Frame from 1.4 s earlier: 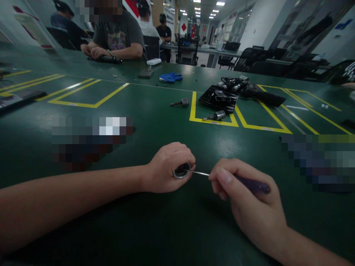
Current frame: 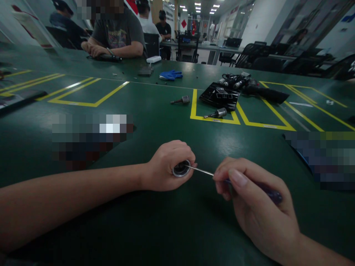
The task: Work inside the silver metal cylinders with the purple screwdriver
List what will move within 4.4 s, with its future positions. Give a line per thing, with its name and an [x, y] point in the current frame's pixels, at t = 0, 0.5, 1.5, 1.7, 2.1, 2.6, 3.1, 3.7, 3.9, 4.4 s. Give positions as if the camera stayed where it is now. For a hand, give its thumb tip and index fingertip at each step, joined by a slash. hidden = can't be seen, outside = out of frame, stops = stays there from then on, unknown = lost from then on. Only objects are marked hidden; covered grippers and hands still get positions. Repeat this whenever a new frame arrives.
silver metal cylinder: [181, 168] [182, 168] [182, 167] [182, 168] [181, 168] [182, 168] [181, 168] [181, 169] [182, 169] [178, 160]
purple screwdriver: [242, 185] [247, 196] [236, 175] [241, 181] [241, 181] [248, 190] [236, 176] [248, 214] [242, 213] [234, 229]
left hand: [194, 167]/[189, 171] [195, 167]/[189, 171] [195, 167]/[190, 170] [195, 168]/[190, 171] [195, 167]/[190, 171] [195, 168]/[189, 171] [196, 167]/[191, 171] [196, 167]/[190, 171] [196, 167]/[190, 171] [198, 165]/[188, 161]
right hand: [233, 174]/[220, 186] [226, 185]/[213, 200] [226, 163]/[218, 177] [228, 168]/[218, 182] [231, 170]/[219, 184] [230, 177]/[217, 190] [225, 162]/[218, 176] [224, 206]/[208, 213] [220, 208]/[206, 215] [212, 221]/[197, 223]

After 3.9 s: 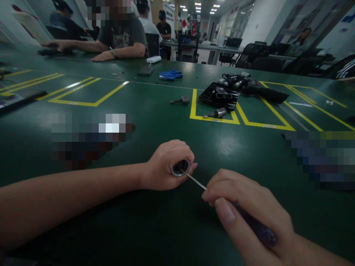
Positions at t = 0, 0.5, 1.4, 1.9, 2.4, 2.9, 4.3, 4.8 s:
silver metal cylinder: [181, 168] [177, 159] [181, 155] stops
purple screwdriver: [240, 211] [231, 226] [219, 219] [221, 219] [222, 220] [235, 191] [240, 177] [229, 169]
left hand: [195, 166]/[189, 170] [197, 164]/[187, 160] [197, 161]/[191, 156] [198, 161]/[192, 157] [197, 161]/[191, 157] stops
right hand: [218, 206]/[204, 213] [210, 219]/[195, 221] [205, 208]/[195, 213] [208, 204]/[200, 214] [208, 206]/[199, 214] [219, 185]/[203, 189] [226, 165]/[213, 170] [224, 159]/[213, 167]

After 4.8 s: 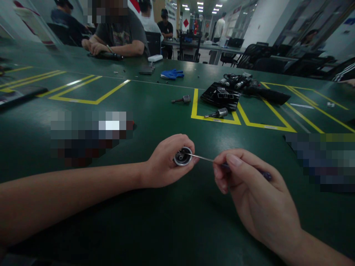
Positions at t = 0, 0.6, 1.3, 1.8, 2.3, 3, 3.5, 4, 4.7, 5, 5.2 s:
purple screwdriver: [233, 168] [234, 167] [243, 182] [247, 184] [244, 180] [236, 169] [236, 168] [228, 201] [215, 223] [220, 226] [217, 217]
right hand: [227, 158]/[217, 166] [226, 157]/[216, 165] [226, 169]/[214, 175] [227, 174]/[213, 180] [226, 170]/[214, 176] [229, 156]/[220, 166] [228, 157]/[219, 166] [214, 195]/[197, 197] [202, 206]/[193, 210] [205, 208]/[195, 212] [206, 208]/[198, 215]

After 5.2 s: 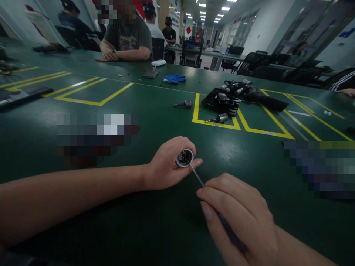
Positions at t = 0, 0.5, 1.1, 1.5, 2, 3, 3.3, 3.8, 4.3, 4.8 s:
silver metal cylinder: [185, 158] [185, 158] [186, 159] [183, 158] [185, 161] [186, 167] stops
purple screwdriver: [220, 216] [221, 216] [225, 222] [220, 214] [223, 217] [242, 180] [243, 184] [238, 177] [245, 186] [234, 176]
left hand: [199, 161]/[193, 159] [199, 162]/[193, 159] [200, 163]/[193, 160] [199, 162]/[193, 159] [199, 164]/[192, 162] [196, 169]/[193, 170] stops
right hand: [210, 208]/[202, 215] [210, 207]/[201, 214] [212, 205]/[204, 215] [211, 205]/[200, 210] [210, 206]/[200, 212] [229, 168]/[219, 183] [224, 171]/[217, 189] [229, 163]/[221, 177] [228, 173]/[219, 190] [224, 164]/[219, 180]

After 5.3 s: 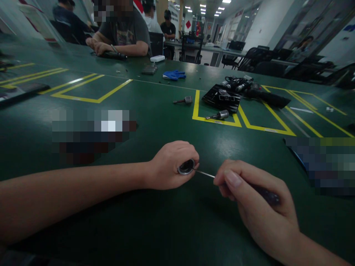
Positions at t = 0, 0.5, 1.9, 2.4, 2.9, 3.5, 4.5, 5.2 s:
purple screwdriver: [246, 186] [253, 184] [238, 173] [243, 178] [239, 173] [237, 171] [245, 180] [240, 172]
right hand: [224, 171]/[216, 188] [236, 168]/[229, 189] [230, 160]/[225, 176] [230, 165]/[223, 180] [232, 161]/[225, 176] [230, 159]/[225, 173] [231, 167]/[224, 182] [232, 159]/[226, 174]

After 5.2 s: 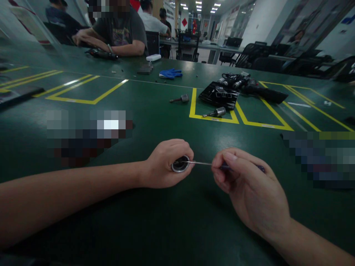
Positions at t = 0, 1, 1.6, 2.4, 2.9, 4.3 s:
purple screwdriver: [229, 167] [230, 168] [239, 183] [229, 170] [239, 182] [235, 194]
right hand: [221, 154]/[216, 170] [224, 157]/[217, 172] [222, 168]/[213, 185] [223, 157]/[216, 174] [224, 168]/[215, 185] [218, 185]/[203, 195]

